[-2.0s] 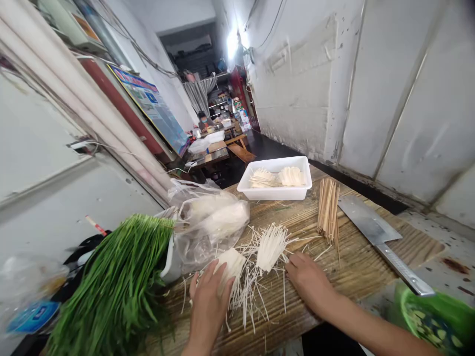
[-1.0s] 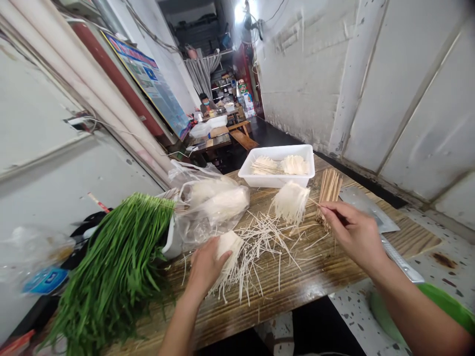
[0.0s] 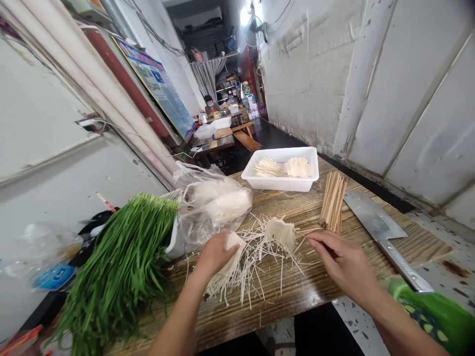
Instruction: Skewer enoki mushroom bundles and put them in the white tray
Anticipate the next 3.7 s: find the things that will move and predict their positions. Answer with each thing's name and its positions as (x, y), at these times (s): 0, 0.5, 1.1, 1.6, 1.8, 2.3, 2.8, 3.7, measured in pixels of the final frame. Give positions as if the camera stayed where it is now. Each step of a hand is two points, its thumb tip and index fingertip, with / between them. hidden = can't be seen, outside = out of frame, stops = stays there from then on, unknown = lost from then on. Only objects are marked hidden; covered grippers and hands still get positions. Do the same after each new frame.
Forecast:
bamboo skewer with enoki mushrooms: (281, 234) (279, 241) (278, 243) (279, 242) (279, 243) (278, 246) (257, 234) (251, 248)
small enoki mushroom bundle: hidden hidden hidden hidden hidden (201, 241) (179, 236) (220, 254)
left hand: (238, 244)/(230, 232) (237, 246)/(233, 230) (232, 244)/(233, 237) (223, 249)/(222, 247) (219, 249)/(220, 248) (206, 238)/(208, 240) (156, 226)/(169, 216) (218, 239)/(226, 236)
right hand: (314, 244)/(306, 240) (311, 249)/(304, 245) (310, 250)/(302, 248) (311, 251)/(304, 248) (312, 251)/(304, 250) (311, 253)/(302, 250) (294, 241)/(281, 230) (290, 243)/(274, 240)

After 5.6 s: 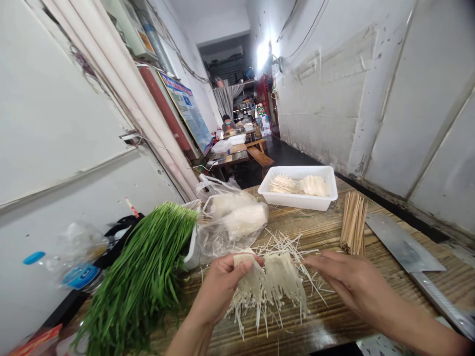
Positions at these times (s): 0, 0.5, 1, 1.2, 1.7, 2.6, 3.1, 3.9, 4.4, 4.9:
bamboo skewer with enoki mushrooms: (282, 275) (281, 276) (277, 275) (276, 270) (273, 284) (279, 289) (278, 271) (294, 273) (287, 242) (298, 256)
left hand: (253, 261)/(260, 263) (258, 264)/(263, 262) (262, 263)/(268, 252) (255, 263)/(258, 246) (255, 269)/(259, 261) (261, 276)/(272, 289) (261, 269)/(259, 244) (280, 264)/(283, 275) (273, 233)/(268, 210) (280, 286)/(282, 257)
right hand: (323, 267)/(302, 263) (319, 265)/(303, 268) (309, 263)/(294, 262) (312, 262)/(298, 261) (315, 270)/(301, 269) (317, 266)/(303, 268) (314, 259)/(302, 260) (326, 263)/(311, 266) (322, 232)/(310, 231) (327, 283)/(317, 277)

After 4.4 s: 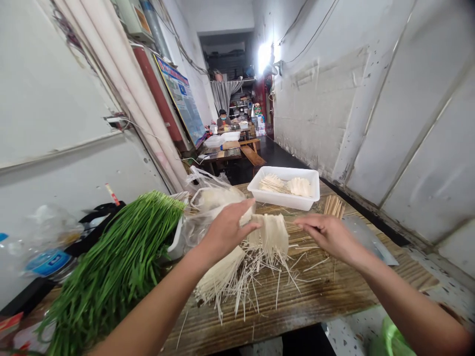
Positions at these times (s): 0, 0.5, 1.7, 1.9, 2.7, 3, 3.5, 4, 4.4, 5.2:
bamboo skewer with enoki mushrooms: (270, 233) (279, 249) (281, 252) (279, 251) (293, 221) (283, 217) (285, 228) (303, 195) (274, 211) (289, 242)
left hand: (258, 225)/(255, 204) (260, 274)/(265, 249) (283, 295)/(276, 260) (281, 292)/(274, 258) (261, 226)/(255, 212) (266, 224)/(255, 206) (277, 246)/(276, 249) (271, 228)/(270, 224) (281, 206)/(276, 211) (283, 226)/(286, 225)
right hand: (302, 226)/(291, 225) (302, 273)/(294, 268) (289, 285)/(287, 285) (289, 283)/(286, 282) (314, 212)/(307, 215) (307, 209)/(302, 214) (309, 216)/(304, 220) (318, 199)/(315, 204) (264, 223)/(258, 224) (288, 215)/(288, 220)

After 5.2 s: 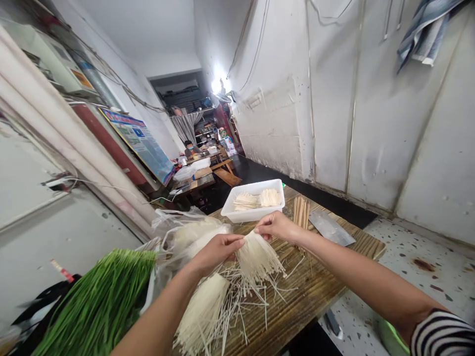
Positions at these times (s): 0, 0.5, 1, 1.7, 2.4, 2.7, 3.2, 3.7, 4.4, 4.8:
bamboo skewer with enoki mushrooms: (258, 255) (257, 250) (252, 239) (252, 244) (249, 246) (237, 250) (227, 244) (243, 258) (240, 238) (249, 236)
thin strip of enoki mushrooms: hidden hidden hidden hidden hidden (269, 234) hidden hidden hidden (259, 264)
left hand: (247, 243)/(254, 240) (246, 237)/(248, 230) (240, 233)/(234, 244) (241, 234)/(238, 245) (236, 235)/(226, 250) (223, 238)/(213, 251) (209, 235)/(206, 245) (233, 246)/(232, 254) (243, 244)/(236, 234) (239, 248)/(228, 236)
right hand: (251, 231)/(255, 235) (252, 227)/(258, 230) (259, 222)/(260, 223) (259, 226)/(255, 225) (254, 228)/(253, 228) (257, 218)/(261, 219) (253, 258)/(254, 260) (240, 245)/(244, 243) (245, 264)/(235, 262) (270, 255)/(263, 255)

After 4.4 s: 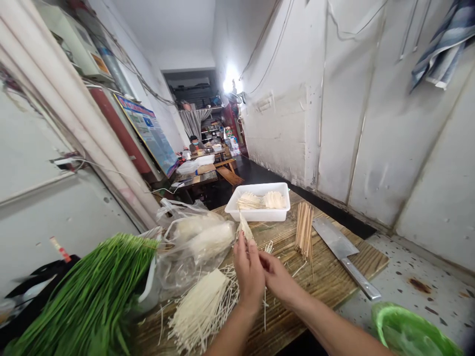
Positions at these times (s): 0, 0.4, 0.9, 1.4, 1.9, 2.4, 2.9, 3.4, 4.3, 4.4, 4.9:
bamboo skewer with enoki mushrooms: (247, 234) (256, 234) (245, 270) (253, 279) (253, 281) (253, 282) (254, 274) (249, 238) (249, 259) (249, 258) (256, 227)
left hand: (251, 240)/(242, 230) (246, 245)/(235, 232) (245, 264)/(254, 263) (253, 269)/(257, 268) (248, 263)/(256, 262) (253, 271)/(258, 263) (254, 270)/(254, 256) (241, 249)/(242, 245) (240, 254)/(237, 270) (239, 253)/(237, 270) (239, 233)/(236, 239)
right hand: (252, 261)/(241, 258) (277, 254)/(269, 254) (279, 276)/(274, 286) (275, 269)/(269, 277) (275, 270)/(273, 281) (275, 269)/(273, 282) (274, 267)/(275, 277) (259, 247)/(260, 254) (258, 234)/(246, 232) (260, 231)/(248, 230) (272, 209)/(267, 214)

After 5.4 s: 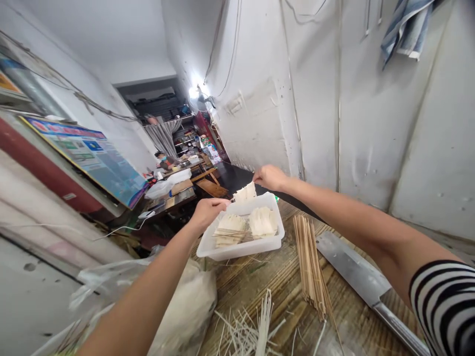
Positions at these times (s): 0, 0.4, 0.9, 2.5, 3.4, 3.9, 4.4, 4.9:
bamboo skewer with enoki mushrooms: (245, 194) (259, 218) stops
left hand: (230, 205)/(231, 207) (242, 232)/(244, 232) (207, 293)/(219, 276) outside outside outside outside outside
right hand: (255, 188)/(254, 184) (270, 227)/(270, 222) (291, 268)/(298, 274) (347, 332)/(357, 327) outside outside outside outside

